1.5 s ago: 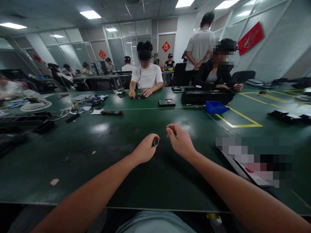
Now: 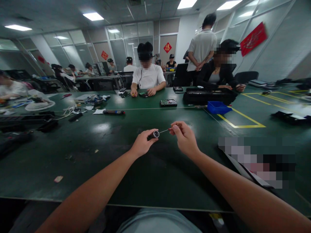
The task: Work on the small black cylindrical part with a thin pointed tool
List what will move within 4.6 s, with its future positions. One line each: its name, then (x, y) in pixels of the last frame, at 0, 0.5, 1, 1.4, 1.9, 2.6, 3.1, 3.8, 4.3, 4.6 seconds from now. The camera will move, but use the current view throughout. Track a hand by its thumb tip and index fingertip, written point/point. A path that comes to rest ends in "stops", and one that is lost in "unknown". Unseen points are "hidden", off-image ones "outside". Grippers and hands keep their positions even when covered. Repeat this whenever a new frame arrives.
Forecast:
right hand: (173, 126)/(171, 126) (171, 127)/(171, 131) (173, 127)/(169, 126) (173, 125)/(170, 126) (176, 122)/(174, 128) (173, 125)/(170, 129) (174, 125)/(171, 128) (173, 126)/(170, 129) (170, 126)/(171, 132) (171, 128)/(169, 132)

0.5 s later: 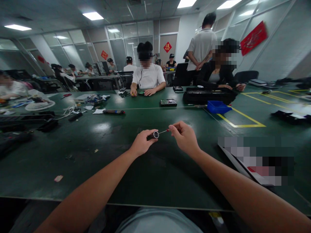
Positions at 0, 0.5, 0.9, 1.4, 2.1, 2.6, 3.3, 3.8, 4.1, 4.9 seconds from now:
right hand: (170, 126)/(171, 131) (173, 126)/(168, 126) (172, 125)/(170, 126) (175, 121)/(173, 127) (172, 125)/(170, 128) (174, 125)/(171, 127) (172, 125)/(170, 128) (169, 126)/(170, 131) (171, 127)/(168, 131) (174, 123)/(171, 127)

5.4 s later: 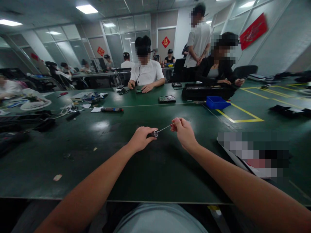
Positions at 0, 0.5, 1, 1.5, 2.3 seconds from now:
left hand: (155, 139)/(159, 131) (156, 139)/(159, 129) (156, 141)/(158, 132) (154, 137)/(156, 131) (161, 140)/(160, 138)
right hand: (175, 118)/(172, 123) (172, 121)/(169, 124) (167, 125)/(166, 127) (172, 122)/(170, 124) (176, 120)/(173, 121)

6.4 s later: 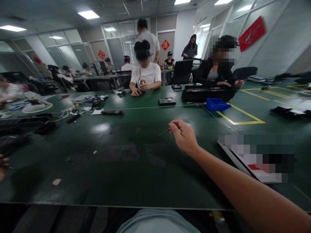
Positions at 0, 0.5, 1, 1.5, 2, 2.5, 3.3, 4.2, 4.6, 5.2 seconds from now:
small black cylindrical part with silver rim: hidden hidden (135, 130) (153, 137) stops
right hand: (171, 124)/(169, 126) (169, 125)/(168, 128) (169, 126)/(167, 124) (166, 127)/(169, 132) (170, 126)/(168, 125) (170, 125)/(168, 126) (167, 129)/(165, 131) (169, 125)/(166, 128) (173, 121)/(170, 126) (172, 123)/(169, 126)

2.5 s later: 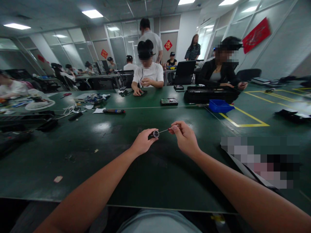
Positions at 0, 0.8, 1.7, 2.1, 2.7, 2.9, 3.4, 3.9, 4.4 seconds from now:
right hand: (173, 126)/(171, 126) (170, 129)/(168, 131) (173, 125)/(169, 128) (176, 122)/(173, 126) (175, 123)/(172, 127) stops

